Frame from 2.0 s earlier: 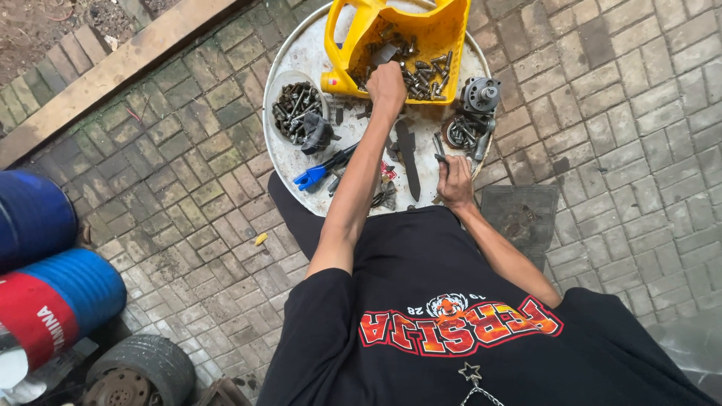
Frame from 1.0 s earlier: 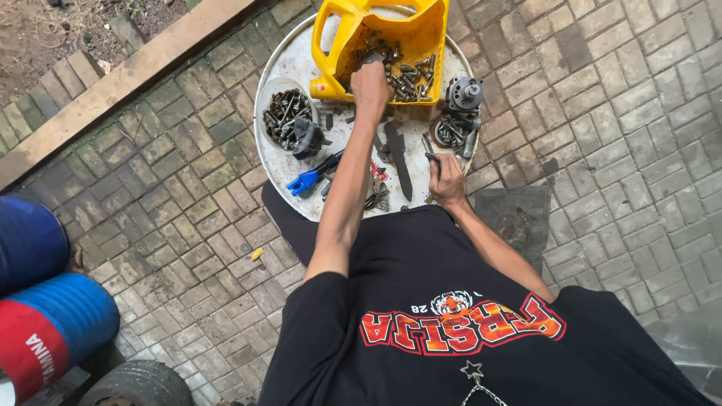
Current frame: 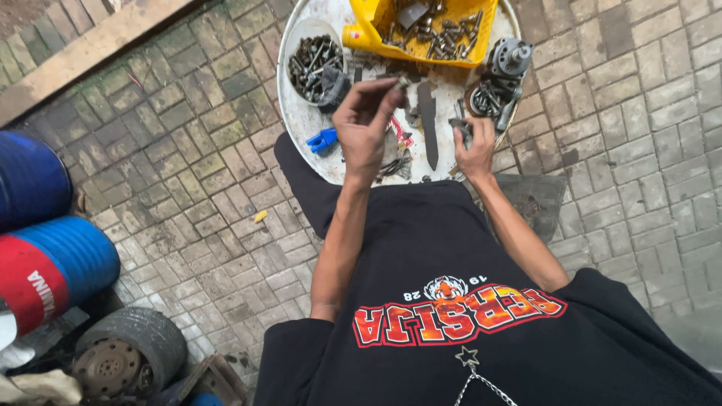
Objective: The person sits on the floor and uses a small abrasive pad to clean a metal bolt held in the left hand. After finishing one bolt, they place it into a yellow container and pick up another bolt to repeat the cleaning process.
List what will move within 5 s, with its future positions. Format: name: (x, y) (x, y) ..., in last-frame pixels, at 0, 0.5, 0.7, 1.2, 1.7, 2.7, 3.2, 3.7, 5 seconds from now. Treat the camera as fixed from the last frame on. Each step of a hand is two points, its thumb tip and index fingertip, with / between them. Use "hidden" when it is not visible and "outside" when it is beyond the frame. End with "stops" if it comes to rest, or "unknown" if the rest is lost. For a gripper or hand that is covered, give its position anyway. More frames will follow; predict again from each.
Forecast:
metal bolt: (400, 86) (378, 153) (373, 147) hidden hidden (393, 145) (386, 136) hidden (354, 142)
small gray rag: (394, 168) (388, 153) (385, 142) (399, 142) (408, 150) (418, 148) (405, 156) (414, 157) (331, 225)
left hand: (401, 94)/(396, 80) (382, 153)/(380, 146) (376, 146)/(370, 138) (387, 139)/(387, 131) (402, 154)/(401, 135) (394, 144)/(394, 136) (385, 138)/(386, 133) (404, 146)/(399, 132) (351, 148)/(351, 139)
right hand: (454, 126)/(463, 119) (392, 169)/(401, 151) (391, 148)/(390, 139) (392, 135)/(393, 124) (389, 135)/(398, 131) (408, 123)/(409, 135) (398, 140)/(393, 134) (403, 132)/(405, 137) (409, 135)/(409, 133)

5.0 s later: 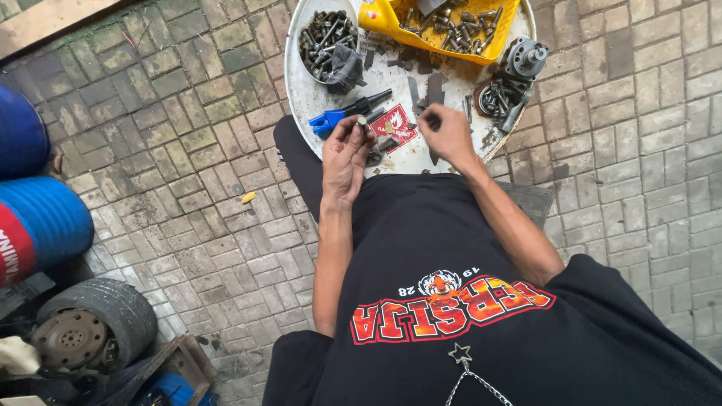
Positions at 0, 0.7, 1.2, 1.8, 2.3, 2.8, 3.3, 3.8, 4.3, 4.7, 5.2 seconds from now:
metal bolt: (362, 122) (395, 135) (409, 154) (412, 168) (423, 190) (428, 198) (429, 194) (430, 194) (429, 194) (428, 192) (432, 178)
folded gray abrasive pad: hidden (465, 119) (448, 114) (428, 190) (439, 201) (447, 198) (449, 190) (451, 193) (442, 211) (492, 151) (470, 180)
left hand: (358, 128)/(359, 119) (391, 142)/(388, 131) (412, 155)/(406, 143) (415, 173)/(410, 157) (422, 195)/(421, 178) (427, 201)/(426, 186) (427, 199)/(428, 184) (429, 198)/(428, 183) (433, 198)/(431, 184) (425, 192)/(423, 180) (430, 184)/(424, 167)
right hand: (416, 124)/(416, 122) (464, 127)/(470, 124) (454, 108)/(446, 103) (428, 188)/(422, 198) (457, 226)/(440, 212) (458, 220)/(442, 209) (459, 214)/(442, 198) (463, 218)/(447, 203) (455, 239)/(436, 225) (484, 151)/(484, 145) (451, 175)/(460, 167)

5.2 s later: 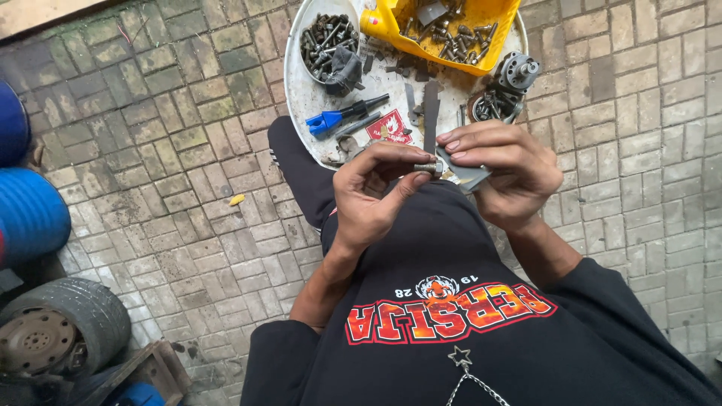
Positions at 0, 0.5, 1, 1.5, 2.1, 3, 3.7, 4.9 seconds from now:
metal bolt: (429, 168) (433, 161) (425, 168) (415, 175) (415, 171) (416, 164) (421, 175) (432, 178)
folded gray abrasive pad: (465, 171) (442, 194) (428, 196) (422, 198) (429, 175) (421, 206) (436, 187) (439, 203)
left hand: (426, 175)/(422, 157) (426, 164)/(423, 149) (427, 172)/(424, 157) (413, 171)/(415, 163) (409, 166)/(412, 163) (410, 157)/(422, 156) (418, 169)/(426, 168) (427, 169)/(431, 170)
right hand: (448, 165)/(456, 158) (456, 180)/(439, 190) (440, 193)/(426, 192) (444, 204)/(419, 193) (441, 187)/(422, 175) (437, 215)/(415, 210) (443, 189)/(430, 187) (450, 208)/(434, 205)

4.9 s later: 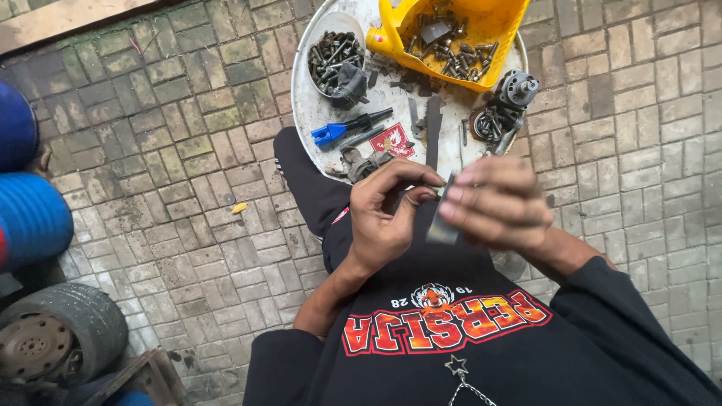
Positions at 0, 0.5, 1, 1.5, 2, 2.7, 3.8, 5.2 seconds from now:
metal bolt: (438, 191) (438, 183) (440, 186) (415, 170) (412, 146) hidden hidden (404, 220)
folded gray abrasive pad: (444, 214) (438, 215) (430, 227) (432, 182) (425, 149) (431, 102) (427, 111) (420, 234)
left hand: (432, 181)/(437, 182) (432, 178)/(433, 173) (432, 180)/(434, 179) (415, 174)/(410, 164) (413, 147)/(411, 141) (416, 118)/(412, 114) (405, 115)/(401, 114) (398, 215)/(399, 209)
right hand: (454, 220)/(439, 216) (446, 220)/(433, 215) (446, 239)/(423, 235) (437, 172)/(426, 171) (432, 144)/(424, 142) (432, 104)/(431, 93) (447, 110)/(423, 108) (434, 230)/(411, 231)

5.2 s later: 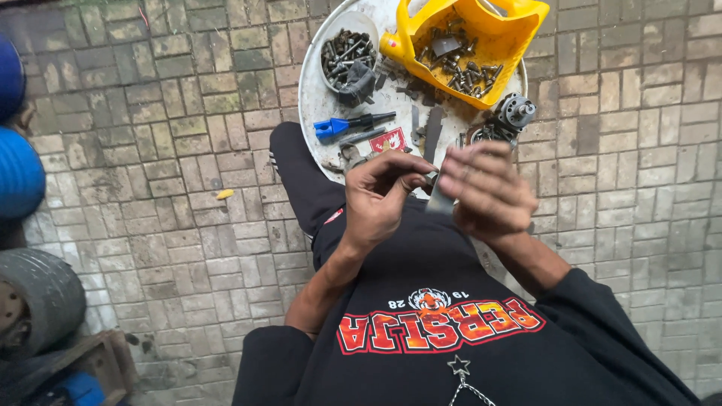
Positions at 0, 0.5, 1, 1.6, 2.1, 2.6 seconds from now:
metal bolt: (431, 177) (444, 183) (435, 169) (438, 163) (441, 163) (458, 149)
folded gray abrasive pad: (442, 192) (453, 202) (436, 202) (448, 173) (446, 193) (511, 129)
left hand: (427, 172)/(429, 167) (445, 178)/(447, 175) (435, 163)/(445, 161) (429, 158)/(444, 163) (432, 158)/(447, 160) (453, 150)/(458, 135)
right hand: (455, 190)/(434, 187) (465, 197)/(448, 195) (451, 199)/(433, 198) (467, 172)/(443, 171) (457, 191)/(441, 189) (499, 142)/(507, 121)

